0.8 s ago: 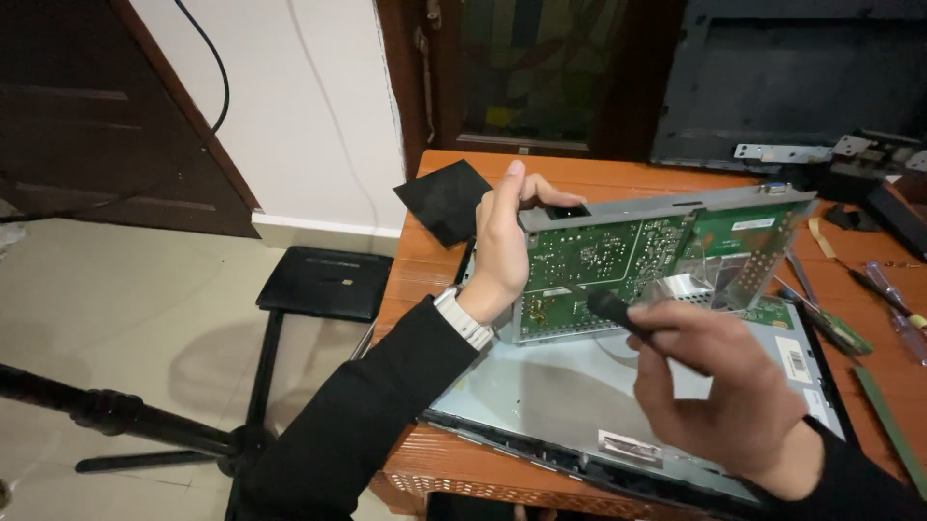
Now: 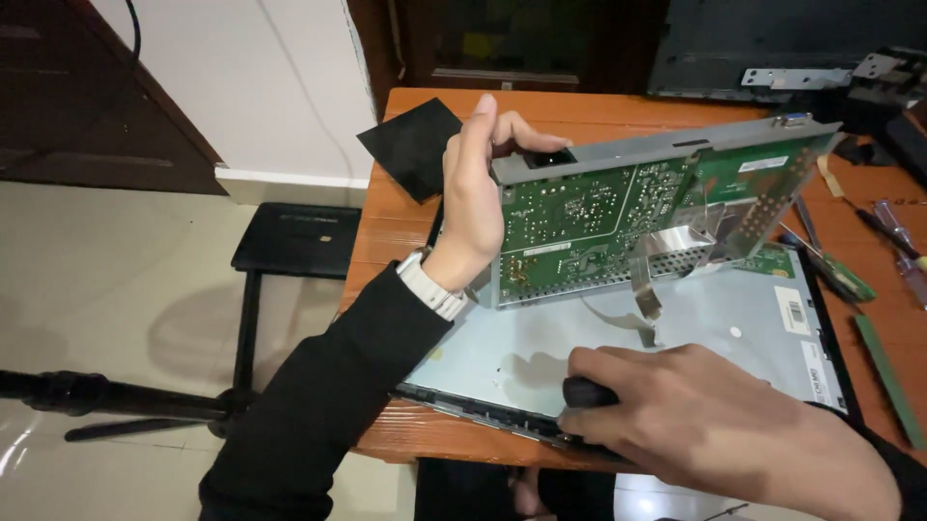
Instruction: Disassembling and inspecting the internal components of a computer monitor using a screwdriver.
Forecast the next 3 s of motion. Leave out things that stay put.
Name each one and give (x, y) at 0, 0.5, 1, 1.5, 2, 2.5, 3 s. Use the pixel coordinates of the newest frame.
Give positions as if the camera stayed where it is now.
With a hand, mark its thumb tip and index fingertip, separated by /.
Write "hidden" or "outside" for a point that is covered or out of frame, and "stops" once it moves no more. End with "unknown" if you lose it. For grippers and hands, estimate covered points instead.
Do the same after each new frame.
black-handled screwdriver: (588, 392) (582, 383) (632, 352) (645, 326) (690, 294) (802, 281) (794, 236)
small silver screw: hidden (570, 435) (594, 441) (597, 396) (610, 336) (684, 298) (668, 252)
left hand: (485, 102)/(511, 174) (486, 101)/(545, 168) (486, 102)/(520, 172) (488, 100)/(538, 169) (488, 99)/(532, 170) (491, 99)/(548, 165) (490, 99)/(552, 163)
right hand: (604, 424)/(566, 421) (574, 430)/(572, 433) (608, 443)/(582, 432) (604, 408)/(602, 391) (624, 345)/(618, 328) (700, 313)/(705, 282) (677, 264)/(687, 237)

